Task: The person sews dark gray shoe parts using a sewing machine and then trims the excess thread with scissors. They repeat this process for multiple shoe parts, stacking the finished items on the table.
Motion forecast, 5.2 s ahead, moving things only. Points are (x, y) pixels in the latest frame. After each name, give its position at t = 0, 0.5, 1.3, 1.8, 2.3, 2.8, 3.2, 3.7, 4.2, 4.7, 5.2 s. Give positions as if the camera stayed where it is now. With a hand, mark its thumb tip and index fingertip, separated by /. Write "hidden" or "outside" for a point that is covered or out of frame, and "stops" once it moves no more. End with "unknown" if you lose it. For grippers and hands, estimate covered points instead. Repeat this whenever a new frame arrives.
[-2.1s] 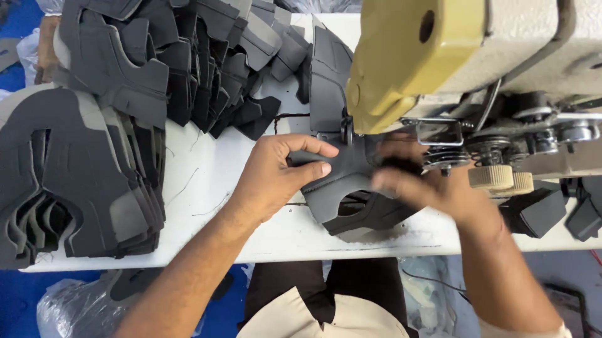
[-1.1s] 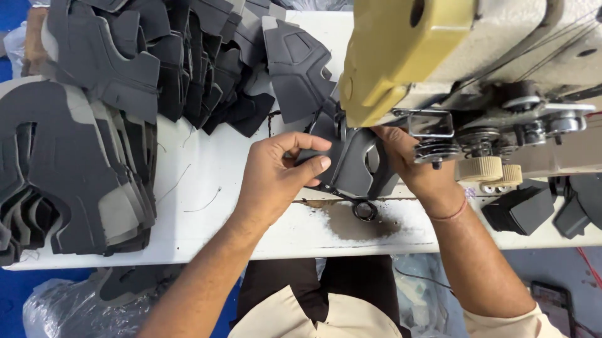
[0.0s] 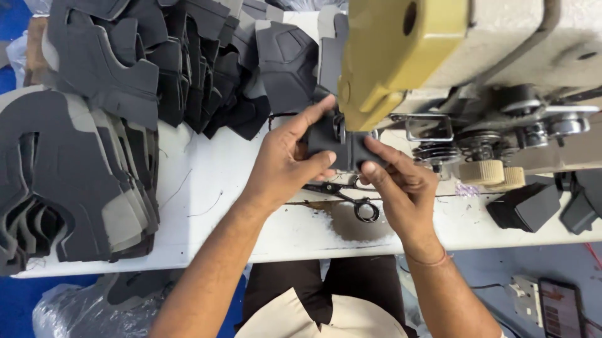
black scissors: (346, 196) (346, 196) (330, 233) (295, 171) (301, 176) (335, 207) (340, 202) (340, 201) (345, 205) (331, 199) (331, 199)
dark gray shoe upper: (286, 66) (286, 66) outside outside outside (82, 37) stops
dark gray shoe upper: (334, 127) (329, 88) (316, 98) stops
dark gray shoe upper: (55, 164) (55, 164) (55, 164) (55, 164) (55, 164) (55, 164) (55, 164) (66, 160) (32, 174) (316, 285) (324, 225)
left hand: (332, 158)/(329, 99) (331, 125)/(329, 72) (262, 59)/(253, 12) (264, 71)/(254, 41) (169, 67)/(148, 38) (289, 121)/(270, 83) (298, 127)/(285, 84) (13, 210)/outside outside (243, 311)/(248, 289) (278, 196)/(278, 176)
right hand: (368, 168)/(371, 141) (372, 137)/(371, 133) (340, 256)/(343, 241) (316, 213)/(291, 189) (311, 198)/(306, 202) (344, 221)/(347, 199) (358, 220)/(357, 208) (363, 215)/(365, 203) (365, 217)/(367, 204) (425, 282)/(407, 222) (560, 206)/(580, 197)

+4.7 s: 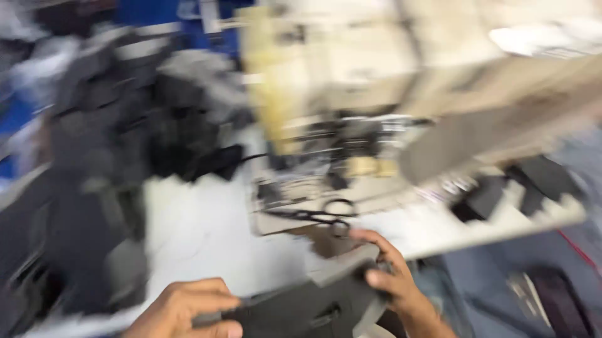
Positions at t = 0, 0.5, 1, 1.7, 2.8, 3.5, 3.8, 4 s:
dark gray shoe upper: (306, 305) (318, 246) (302, 260) (303, 267) (311, 274) (310, 203) (304, 197) (306, 195)
small dark gray patch: hidden (491, 189) (332, 241) (265, 259) (275, 278) (268, 192) (264, 186) (266, 187)
left hand: (230, 327)/(234, 308) (258, 225)/(257, 208) (248, 261)/(256, 240) (258, 267)/(258, 248) (281, 290)/(289, 272) (275, 206)/(287, 184) (274, 198)/(284, 178) (275, 199)/(283, 179)
right hand: (386, 273)/(367, 226) (500, 191)/(514, 180) (360, 239)/(359, 219) (279, 253)/(277, 225) (293, 262)/(294, 252) (319, 173)/(318, 164) (312, 164)/(316, 134) (309, 162)/(315, 131)

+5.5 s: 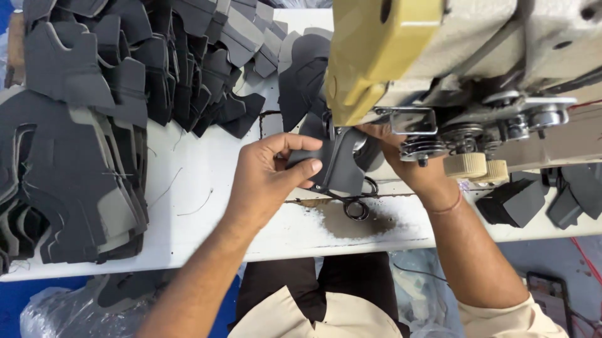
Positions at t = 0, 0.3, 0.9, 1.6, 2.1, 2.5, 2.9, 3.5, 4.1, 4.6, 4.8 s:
black scissors: (344, 199) (344, 199) (344, 199) (344, 199) (321, 212) (265, 149) (272, 190) (322, 201) stops
dark gray shoe upper: (303, 75) (303, 75) (303, 75) (303, 75) (286, 59) (293, 58) (308, 45) (85, 37) stops
dark gray shoe upper: (337, 150) (338, 148) (326, 120) (319, 92) stops
dark gray shoe upper: (52, 169) (52, 169) (52, 169) (52, 169) (52, 169) (52, 169) (52, 169) (52, 169) (55, 173) (165, 203) (208, 215)
small dark gray patch: (312, 158) (317, 162) (319, 148) hidden hidden hidden hidden hidden hidden hidden hidden
left hand: (320, 167)/(320, 149) (325, 165)/(322, 147) (322, 157)/(318, 116) (284, 125)/(267, 87) (271, 72)/(272, 46) (279, 80)/(277, 54) (293, 49)/(299, 21) (83, 140)/(53, 104) outside (50, 175)/(9, 144) unknown
right hand: (380, 131)/(361, 122) (381, 126)/(370, 119) (355, 169)/(355, 144) (367, 177)/(373, 163) (338, 243)/(337, 228) (273, 180)/(264, 173) (285, 221)/(277, 213) (346, 218)/(346, 196) (407, 222)/(409, 211) (580, 204)/(586, 201) (559, 191)/(573, 176)

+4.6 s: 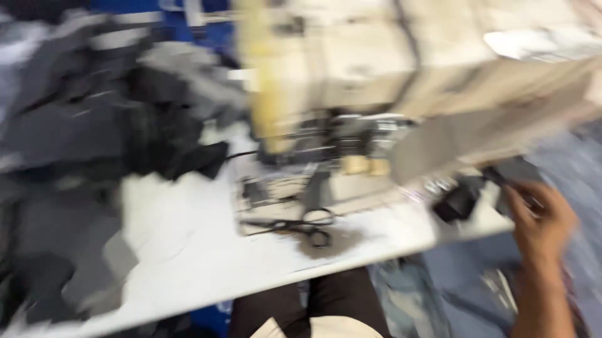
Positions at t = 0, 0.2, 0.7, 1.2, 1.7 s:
dark gray shoe upper: (151, 251) (193, 257) (294, 270) (299, 269) (304, 283)
small dark gray patch: hidden hidden (469, 197) (328, 243) (253, 252)
right hand: (509, 194)/(514, 191) (490, 186)/(499, 171) (480, 189)/(488, 191) (355, 232)/(357, 215) (277, 244)/(278, 230)

